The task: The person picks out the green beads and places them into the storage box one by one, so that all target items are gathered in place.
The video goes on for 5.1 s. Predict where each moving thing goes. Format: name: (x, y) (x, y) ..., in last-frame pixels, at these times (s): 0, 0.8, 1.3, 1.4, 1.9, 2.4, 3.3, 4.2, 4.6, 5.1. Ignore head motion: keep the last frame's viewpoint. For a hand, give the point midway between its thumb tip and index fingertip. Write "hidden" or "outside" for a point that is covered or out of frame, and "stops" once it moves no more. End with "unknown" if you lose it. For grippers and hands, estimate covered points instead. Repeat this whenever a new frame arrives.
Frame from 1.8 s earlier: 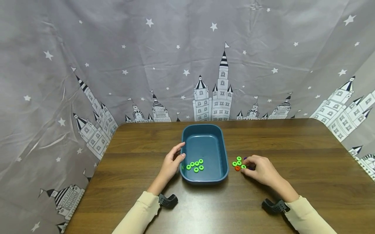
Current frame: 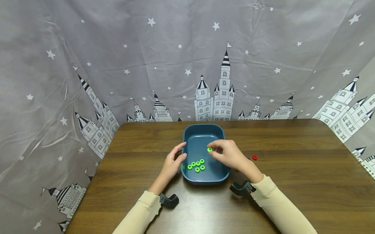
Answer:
green ring bead: (209, 150) (200, 155) (202, 155) (201, 157) (199, 158) stops
right hand: (202, 150) (191, 155) (194, 156) (194, 156) (195, 158) (195, 159) (196, 152) (230, 152) (234, 157) (233, 158)

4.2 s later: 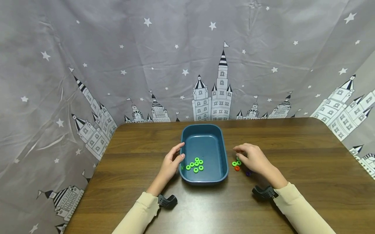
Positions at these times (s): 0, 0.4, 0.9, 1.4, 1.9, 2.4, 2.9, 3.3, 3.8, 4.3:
green ring bead: (238, 158) (238, 158) (239, 158) (239, 158) (239, 158) (240, 156) (238, 153) (235, 149) (219, 147) (204, 150)
right hand: (228, 151) (232, 156) (231, 157) (232, 158) (232, 158) (232, 156) (230, 153) (227, 148) (212, 147) (197, 150)

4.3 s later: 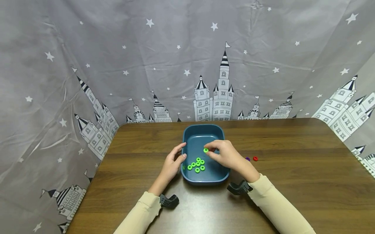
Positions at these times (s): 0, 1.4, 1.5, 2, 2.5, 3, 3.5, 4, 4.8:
green ring bead: (206, 150) (205, 157) stops
right hand: (198, 150) (200, 157) (200, 157) (202, 159) (201, 159) (200, 159) (197, 149) (218, 144) (231, 159)

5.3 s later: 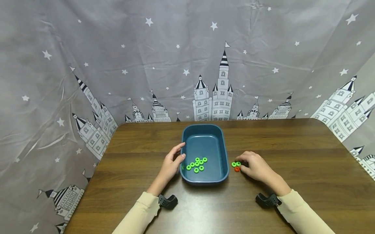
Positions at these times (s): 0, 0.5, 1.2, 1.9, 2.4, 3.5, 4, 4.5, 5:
green ring bead: (238, 164) (238, 163) (238, 163) (237, 159) (235, 149) (206, 149) (203, 152) stops
right hand: (231, 163) (230, 163) (230, 163) (229, 158) (227, 149) (198, 149) (195, 152) stops

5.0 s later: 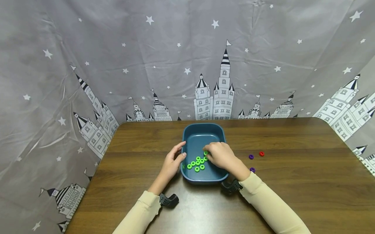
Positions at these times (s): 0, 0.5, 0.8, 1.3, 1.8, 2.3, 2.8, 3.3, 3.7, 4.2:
right hand: (198, 152) (204, 155) (204, 155) (201, 153) (200, 152) (197, 148) (219, 142) (226, 159) (227, 164) (228, 164)

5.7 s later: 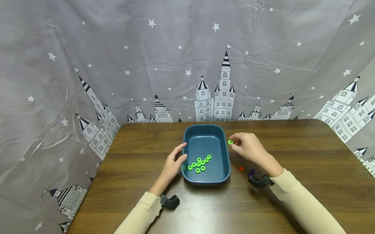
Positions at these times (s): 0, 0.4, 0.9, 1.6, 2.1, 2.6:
green ring bead: (230, 142) (214, 137) (199, 140) (198, 150) (199, 153) (199, 154)
right hand: (224, 143) (206, 138) (191, 140) (191, 151) (192, 154) (192, 155)

